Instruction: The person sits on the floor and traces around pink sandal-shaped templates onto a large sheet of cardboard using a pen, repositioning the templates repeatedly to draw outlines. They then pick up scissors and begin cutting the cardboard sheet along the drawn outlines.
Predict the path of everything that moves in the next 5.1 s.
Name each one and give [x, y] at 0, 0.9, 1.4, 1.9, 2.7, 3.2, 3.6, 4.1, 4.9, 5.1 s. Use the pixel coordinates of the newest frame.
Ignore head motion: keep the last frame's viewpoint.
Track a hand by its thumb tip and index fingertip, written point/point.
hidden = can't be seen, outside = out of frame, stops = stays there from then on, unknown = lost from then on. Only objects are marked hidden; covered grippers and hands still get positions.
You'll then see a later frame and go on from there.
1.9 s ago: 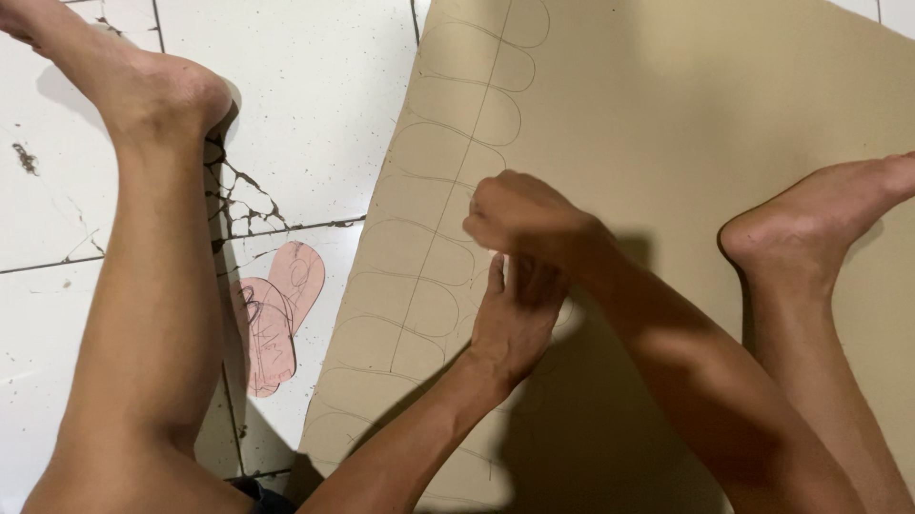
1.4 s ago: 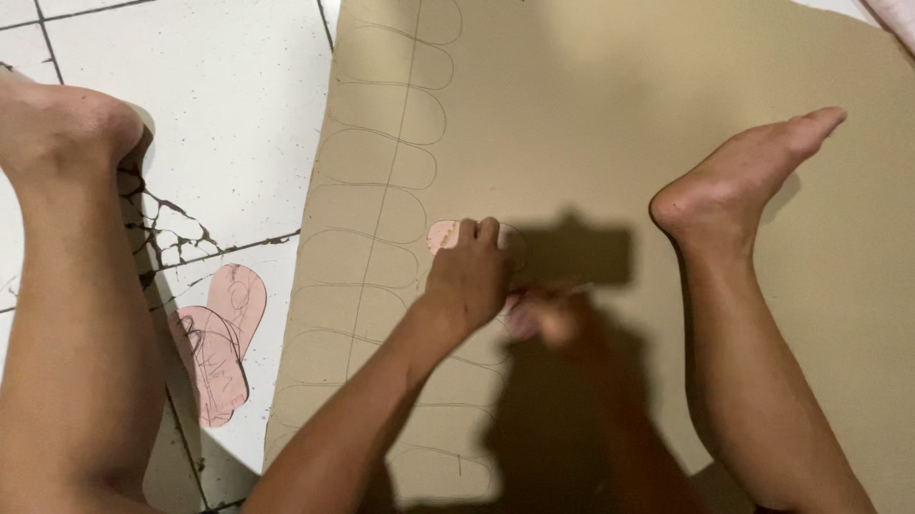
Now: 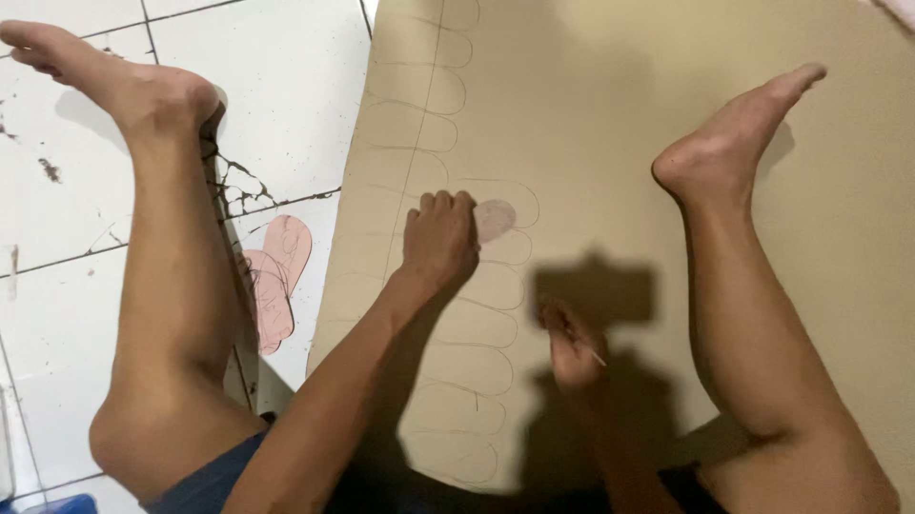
pink sandal-shaped template: [475, 221] [561, 309] [413, 192] [391, 194] [502, 178] stops
thin pen: [583, 343] [634, 297] [486, 194] [471, 178] [567, 173] [554, 191] stops
left hand: [468, 240]/[465, 213] [586, 293]/[585, 302] [360, 187]/[385, 179] [333, 188]/[355, 184] [470, 188]/[455, 170] [470, 191]/[456, 171] [471, 193]/[457, 171] [471, 189]/[449, 168] [476, 198]/[481, 170] [515, 239]/[523, 192]
right hand: [553, 310]/[544, 301] [602, 300]/[596, 306] [459, 193]/[453, 204] [430, 192]/[428, 196] [538, 186]/[548, 188] [539, 211]/[550, 191] [539, 207]/[551, 190] [538, 205]/[549, 186] [537, 205]/[549, 187] [543, 193]/[538, 173]

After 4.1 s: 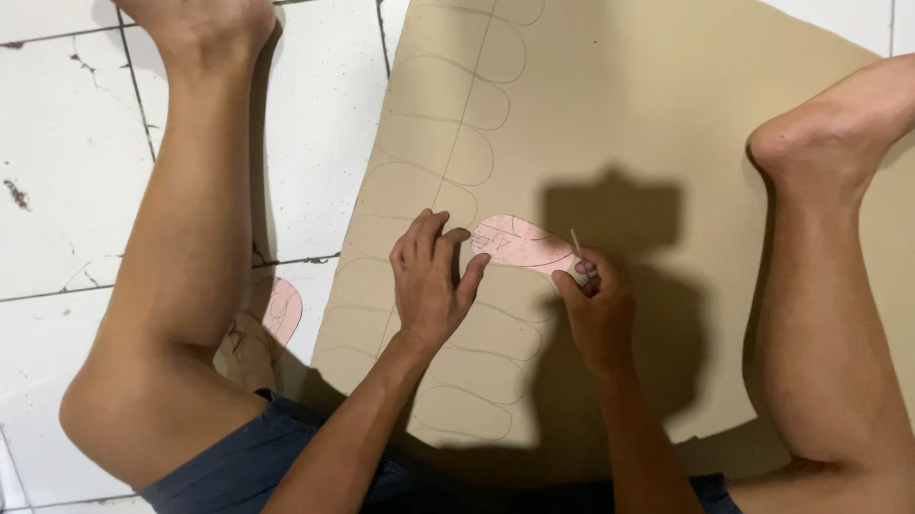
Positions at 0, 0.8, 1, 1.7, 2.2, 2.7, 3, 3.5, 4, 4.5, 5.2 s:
pink sandal-shaped template: [523, 246] [523, 245] [523, 247] [514, 265] [522, 245] [522, 244] [521, 245] [522, 245] [507, 231] [542, 204] [542, 206]
thin pen: [578, 251] [578, 254] [576, 264] [599, 280] [619, 293] [602, 301] [592, 305] [578, 312] [562, 222] [607, 199] [597, 218]
left hand: [484, 256]/[464, 230] [489, 262]/[499, 236] [526, 309]/[543, 262] [533, 306]/[556, 267] [530, 311]/[545, 265] [543, 281]/[539, 272] [541, 261]/[557, 252] [546, 259]/[557, 252] [521, 206]/[522, 205] [497, 207]/[490, 188] [499, 209]/[488, 188]
right hand: [558, 276]/[574, 254] [556, 275]/[573, 254] [565, 267]/[564, 242] [466, 230]/[501, 236] [667, 179]/[680, 191] [814, 57]/[817, 58] [832, 76]/[837, 66] [573, 287]/[571, 265] [555, 255]/[548, 236] [586, 215]/[592, 207] [569, 242]/[593, 206]

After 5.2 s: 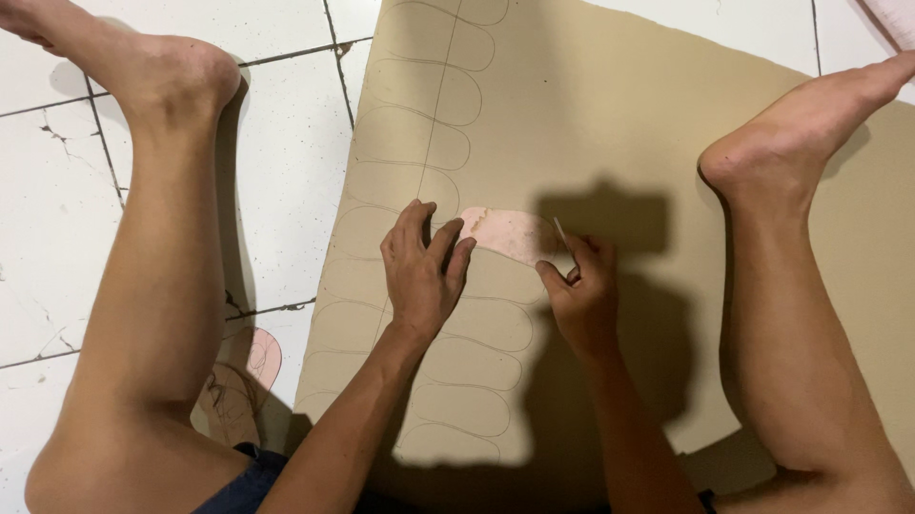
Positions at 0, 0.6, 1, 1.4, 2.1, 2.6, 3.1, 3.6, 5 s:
pink sandal-shaped template: [510, 236] [509, 232] [505, 235] [499, 245] [508, 237] [504, 235] [507, 237] [513, 234] [343, 298]
thin pen: [565, 243] [559, 238] [520, 220] [475, 200] hidden hidden [553, 313] [584, 337] outside
left hand: [470, 242]/[457, 223] [507, 276]/[513, 238] [508, 294]/[526, 245] [509, 304]/[534, 250] [516, 287]/[531, 241] [531, 271]/[535, 253] [533, 249]/[535, 242] [506, 235]/[531, 213] [331, 315]/[337, 305]
right hand: [540, 267]/[560, 231] [543, 261]/[559, 231] [506, 193]/[492, 194] [462, 208]/[472, 213] [568, 215]/[578, 228] [753, 85]/[752, 87] [576, 268]/[577, 246] [568, 317]/[566, 300] outside

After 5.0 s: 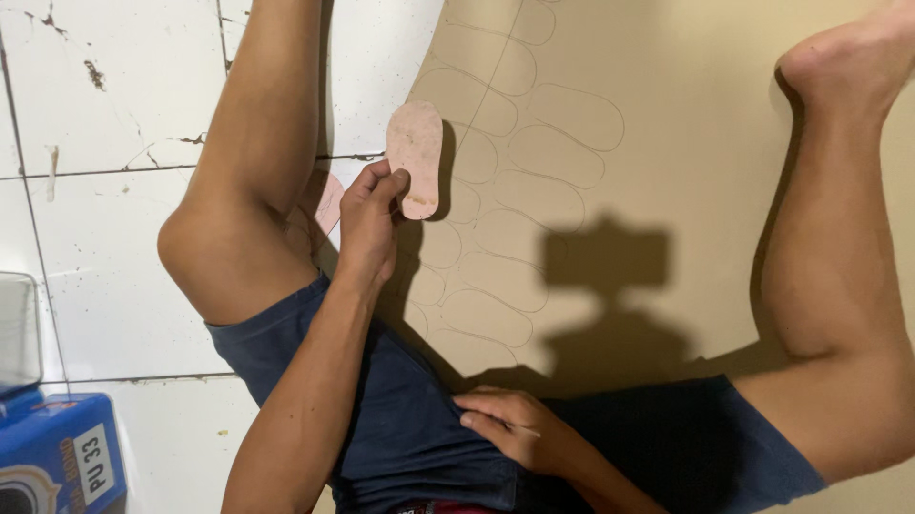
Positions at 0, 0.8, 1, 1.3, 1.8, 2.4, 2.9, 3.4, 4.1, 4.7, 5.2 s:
pink sandal-shaped template: [415, 158] [399, 186] [393, 186] [400, 180] [401, 178] [319, 213] [378, 204] [524, 227] [583, 93] stops
thin pen: [518, 427] [519, 488] [517, 442] [514, 383] [540, 322] [478, 340] [572, 306] [602, 242] [634, 98] [637, 115] [632, 115]
left hand: [402, 171]/[407, 166] [386, 205]/[392, 198] [381, 202]/[387, 195] [388, 198]/[393, 190] [389, 195]/[395, 186] [308, 236]/[318, 214] [374, 236]/[381, 214] [496, 214]/[515, 203] [549, 99]/[537, 69] [552, 98]/[542, 66] [547, 113]/[561, 83]
right hand: [465, 423]/[454, 405] [469, 461]/[460, 433] [475, 448]/[461, 419] [482, 379]/[471, 363] [506, 318]/[500, 309] [449, 338]/[441, 327] [555, 303]/[536, 285] [566, 241]/[559, 237] [612, 105]/[620, 103] [614, 126]/[632, 107] [613, 129]/[628, 111]

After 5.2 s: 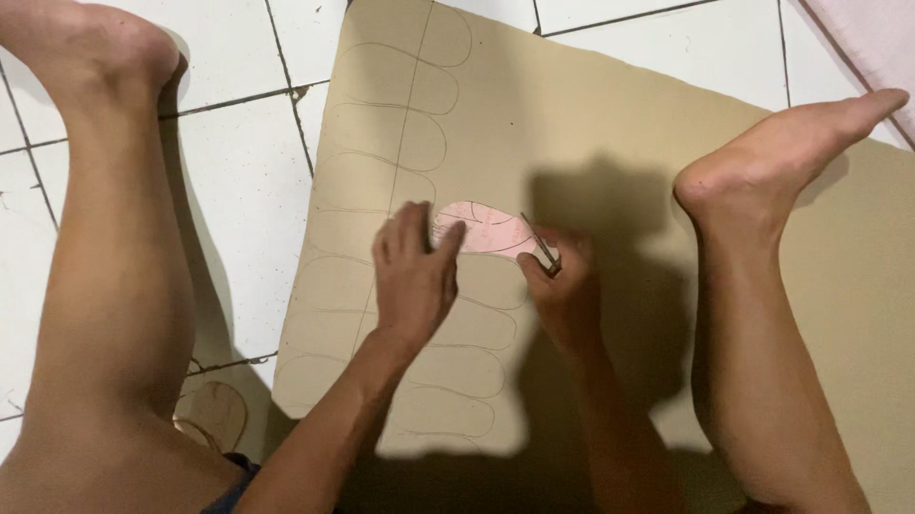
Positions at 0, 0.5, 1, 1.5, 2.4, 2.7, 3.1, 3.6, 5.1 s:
pink sandal-shaped template: [486, 230] [490, 230] [485, 244] [487, 230] [486, 234] [494, 219] [499, 189] [498, 189] [493, 194]
thin pen: [539, 241] [553, 190] [540, 264] [527, 334] [568, 284] [528, 212] [559, 189] [562, 193] hidden
left hand: [451, 254]/[459, 224] [507, 297]/[520, 245] [511, 294]/[524, 244] [515, 272]/[510, 255] [499, 250]/[530, 219] [492, 201]/[493, 198] [457, 198]/[444, 175] [460, 198]/[446, 177] [507, 257]/[529, 193]
right hand: [523, 259]/[535, 236] [508, 190]/[499, 185] [432, 204]/[457, 202] [558, 244]/[567, 251] [573, 267]/[566, 252] [525, 240]/[520, 241] [533, 202]/[557, 193] [533, 210]/[555, 192] [476, 163]/[485, 157]

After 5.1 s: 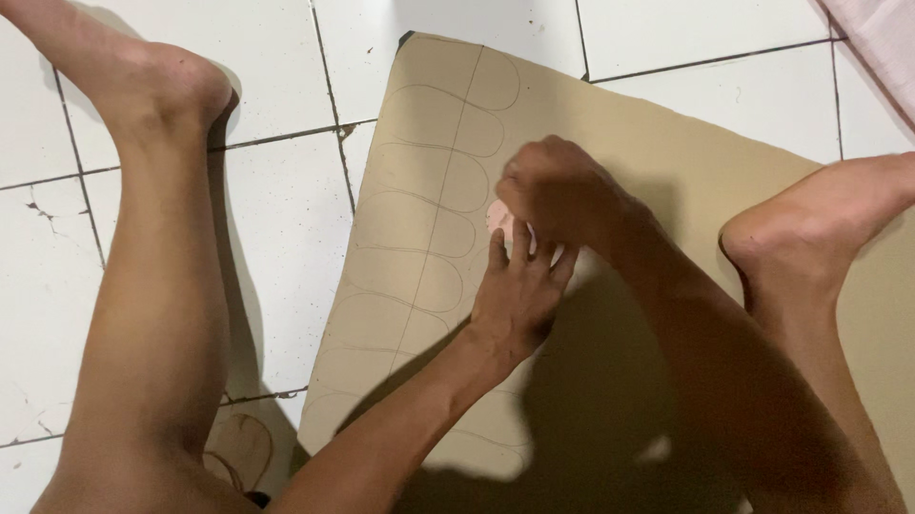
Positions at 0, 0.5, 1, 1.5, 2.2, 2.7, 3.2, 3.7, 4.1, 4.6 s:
pink sandal-shaped template: [530, 231] [532, 225] [531, 223] [565, 221] [549, 175] [547, 176] [548, 177] [534, 194] [543, 179] [547, 182]
left hand: [541, 297]/[569, 233] [559, 274]/[562, 255] [567, 248]/[575, 244] [554, 205]/[564, 210] [504, 195]/[496, 168] [505, 195]/[494, 170] [553, 243]/[573, 195] [557, 240]/[579, 204] [557, 235]/[578, 189] [575, 231]/[576, 213]
right hand: [517, 202]/[527, 197] [618, 269]/[619, 266] [560, 281]/[561, 263] [592, 235]/[581, 219] [591, 204]/[606, 191] [590, 204]/[604, 192] [613, 194]/[628, 181] [501, 159]/[528, 171] [568, 144]/[588, 157] [746, 165]/[727, 158]

